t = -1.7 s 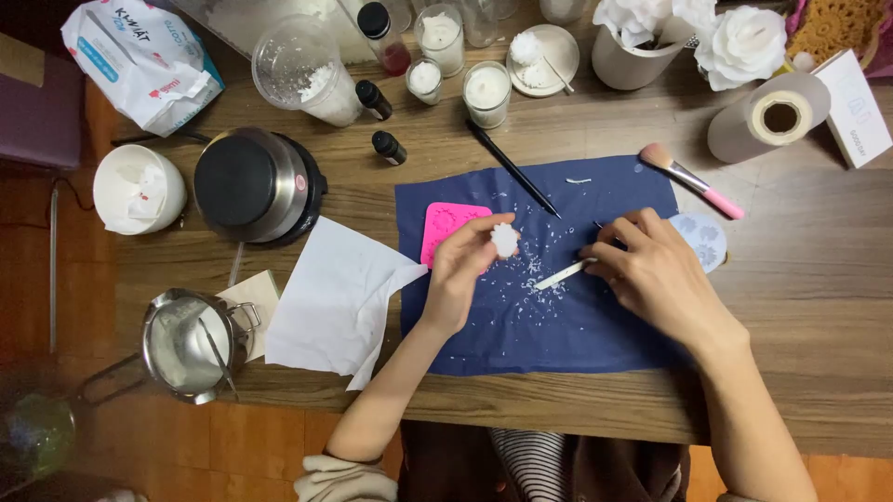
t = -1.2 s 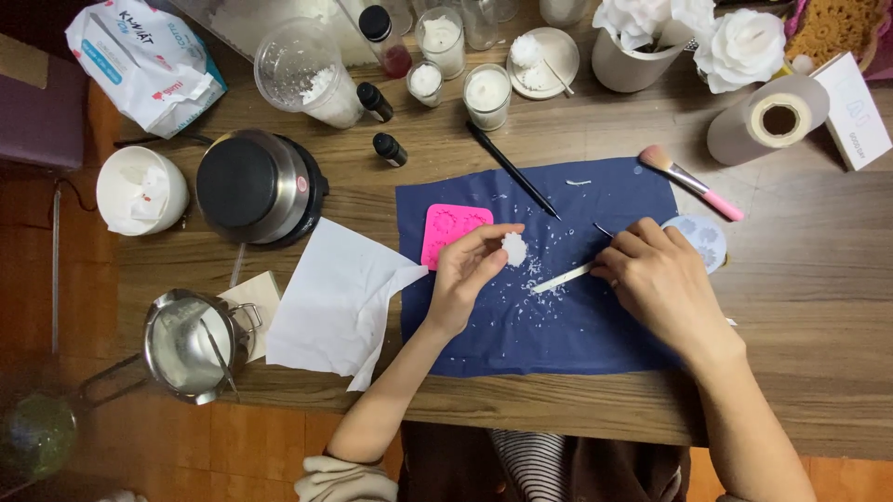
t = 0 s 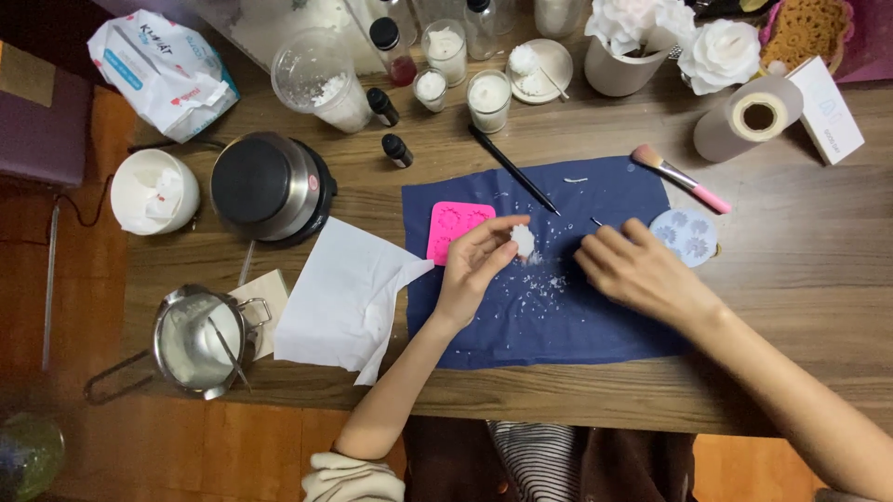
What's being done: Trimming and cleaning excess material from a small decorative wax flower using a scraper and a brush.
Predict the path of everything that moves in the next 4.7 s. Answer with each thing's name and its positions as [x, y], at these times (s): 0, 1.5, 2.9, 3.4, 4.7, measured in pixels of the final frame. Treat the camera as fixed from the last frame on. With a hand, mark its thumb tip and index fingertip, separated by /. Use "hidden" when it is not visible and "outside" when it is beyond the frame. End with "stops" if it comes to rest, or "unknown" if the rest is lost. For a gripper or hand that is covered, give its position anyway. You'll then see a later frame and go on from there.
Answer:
small white wax flower: [522, 240] [525, 240] [529, 239] [530, 242] [524, 260]
flat metal scraper blade: hidden [559, 246] [559, 255] [558, 262] [553, 274]
left hand: [517, 243]/[526, 218] [522, 252]/[531, 218] [528, 250]/[529, 207] [524, 246]/[538, 220] [513, 241]/[545, 248]
right hand: [590, 260]/[595, 263] [590, 248]/[589, 261] [583, 263]/[591, 284] [580, 267]/[589, 291] [573, 277]/[587, 298]

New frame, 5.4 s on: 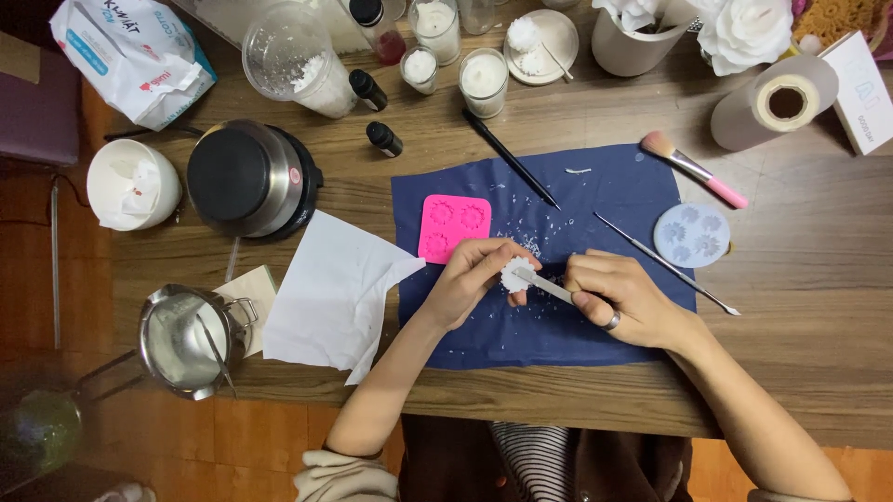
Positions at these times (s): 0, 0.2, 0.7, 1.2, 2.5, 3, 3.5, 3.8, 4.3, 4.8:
small white wax flower: [516, 275] [518, 261] [527, 257] [522, 260] [519, 255] [518, 261] [499, 258] [511, 236] [505, 235] [519, 247]
flat metal scraper blade: [546, 284] [551, 275] [558, 275] [586, 255] [558, 279] [562, 282] [568, 236] [559, 245] [566, 252] [566, 252]
pink-handled makeup brush: [695, 170] [695, 170] [695, 170] [695, 170] [695, 170] [695, 170] [695, 170] [695, 170] [691, 171] [640, 200]
left hand: [512, 247]/[540, 262] [503, 239]/[534, 238] [520, 263]/[541, 238] [509, 261]/[539, 242] [511, 266]/[534, 231] [503, 257]/[536, 242] [482, 255]/[521, 239] [522, 245]/[514, 213] [519, 247]/[508, 217] [529, 251]/[521, 226]
right hand: [569, 290]/[588, 310] [575, 280]/[593, 301] [578, 282]/[595, 306] [611, 270]/[613, 292] [579, 290]/[590, 309] [574, 288]/[576, 307] [578, 260]/[593, 267] [582, 257]/[594, 263] [671, 195]/[698, 159] [654, 213]/[666, 200]

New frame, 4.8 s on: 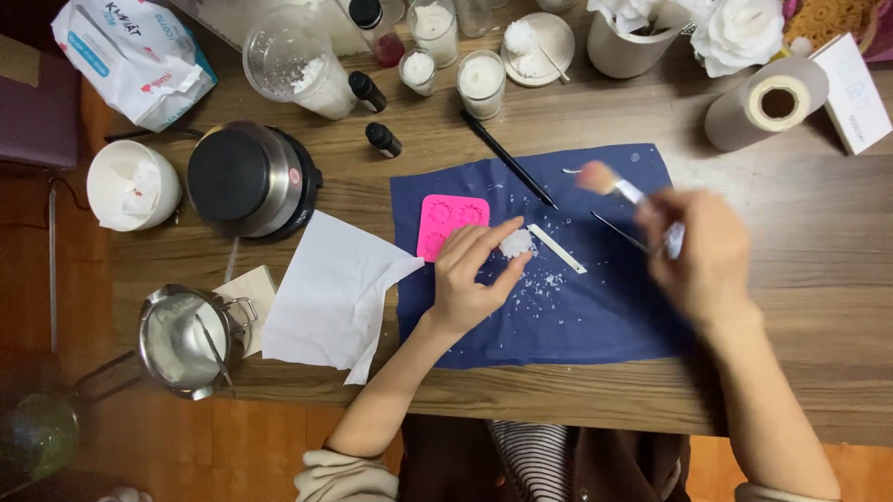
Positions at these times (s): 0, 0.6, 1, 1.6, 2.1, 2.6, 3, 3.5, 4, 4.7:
pink-handled makeup brush: [635, 197] [572, 294] [576, 292] [583, 294] [599, 282] [566, 303] stops
right hand: [649, 210]/[661, 198] [575, 327]/[554, 300] [565, 300]/[557, 293] [598, 344]/[566, 298] [601, 329]/[584, 277] [568, 323]/[553, 306] [567, 321]/[552, 291] [563, 315]/[552, 291] [565, 312]/[551, 302] [565, 311]/[555, 293]

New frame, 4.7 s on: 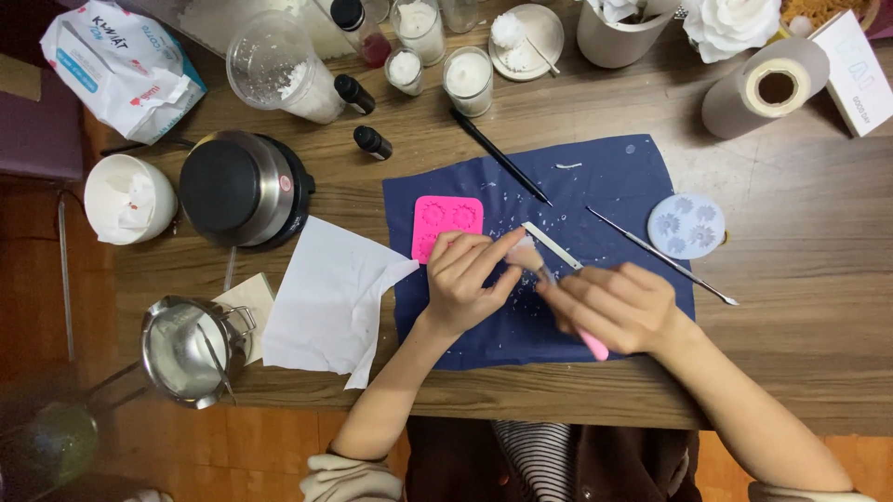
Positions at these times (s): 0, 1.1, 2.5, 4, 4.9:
small white wax flower: [523, 244] [524, 242] [503, 242] [494, 242] [502, 247]
pink-handled makeup brush: [558, 301] [554, 302] [591, 270] [556, 295] [568, 302]
left hand: [512, 252]/[518, 230] [520, 262]/[526, 227] [511, 250]/[508, 221] [499, 246]/[495, 222] [501, 247]/[496, 234]
right hand: [558, 312]/[548, 292] [557, 322]/[545, 299] [574, 273]/[577, 262] [575, 338]/[548, 293] [574, 318]/[555, 302]

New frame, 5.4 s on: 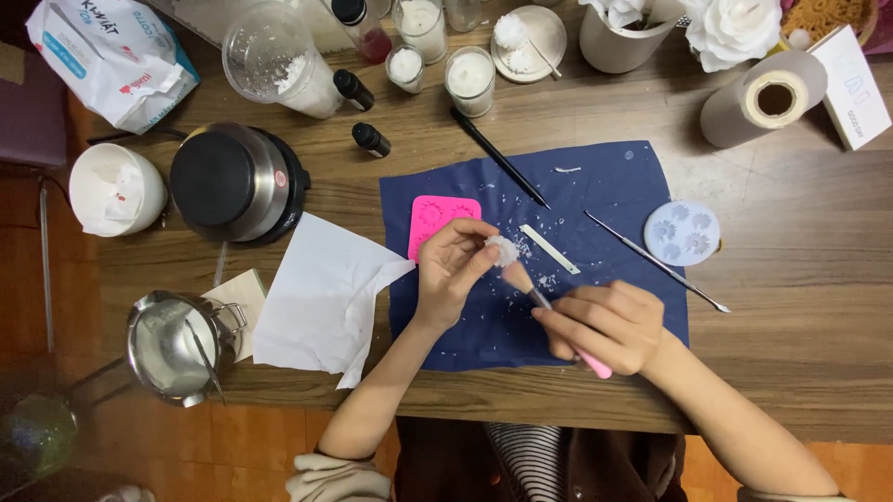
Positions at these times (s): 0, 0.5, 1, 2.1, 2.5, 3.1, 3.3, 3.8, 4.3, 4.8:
pink-handled makeup brush: [555, 318] [554, 324] [555, 320] [575, 313] [564, 323] [572, 311] [545, 328] [555, 323] [566, 314] [567, 303]
right hand: [571, 356]/[544, 316] [569, 364]/[543, 319] [569, 359]/[544, 317] [572, 326]/[560, 313] [565, 329]/[551, 321] [573, 319]/[558, 304] [542, 342]/[532, 327] [549, 332]/[543, 320] [559, 322]/[554, 309] [566, 311]/[560, 296]

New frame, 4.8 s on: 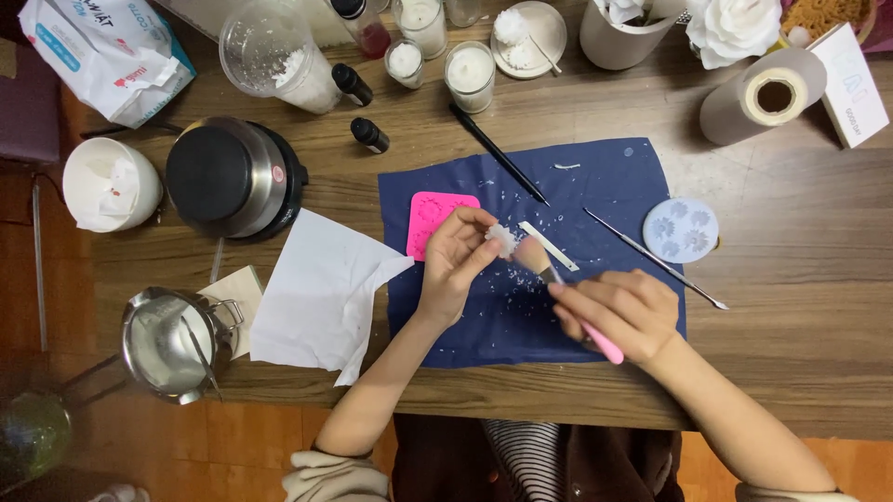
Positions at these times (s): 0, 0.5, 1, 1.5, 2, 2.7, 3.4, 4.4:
small white wax flower: [501, 241] [501, 239] [501, 245] [509, 250] [507, 246] [521, 247] [527, 251] [525, 254]
pink-handled makeup brush: [568, 298] [563, 301] [563, 300] [579, 289] [542, 319] [595, 281] [571, 310] [570, 299]
left hand: [499, 241]/[496, 223] [501, 241]/[504, 218] [503, 243]/[502, 228] [510, 248]/[506, 231] [504, 248]/[511, 224] [529, 263]/[518, 223] [522, 255]/[532, 235] [522, 256]/[532, 236]
right hand: [566, 307]/[561, 292] [557, 311]/[551, 293] [557, 308]/[552, 295] [572, 297]/[571, 283] [534, 321]/[529, 314] [578, 284]/[581, 274] [579, 343]/[560, 303] [569, 314]/[558, 293]

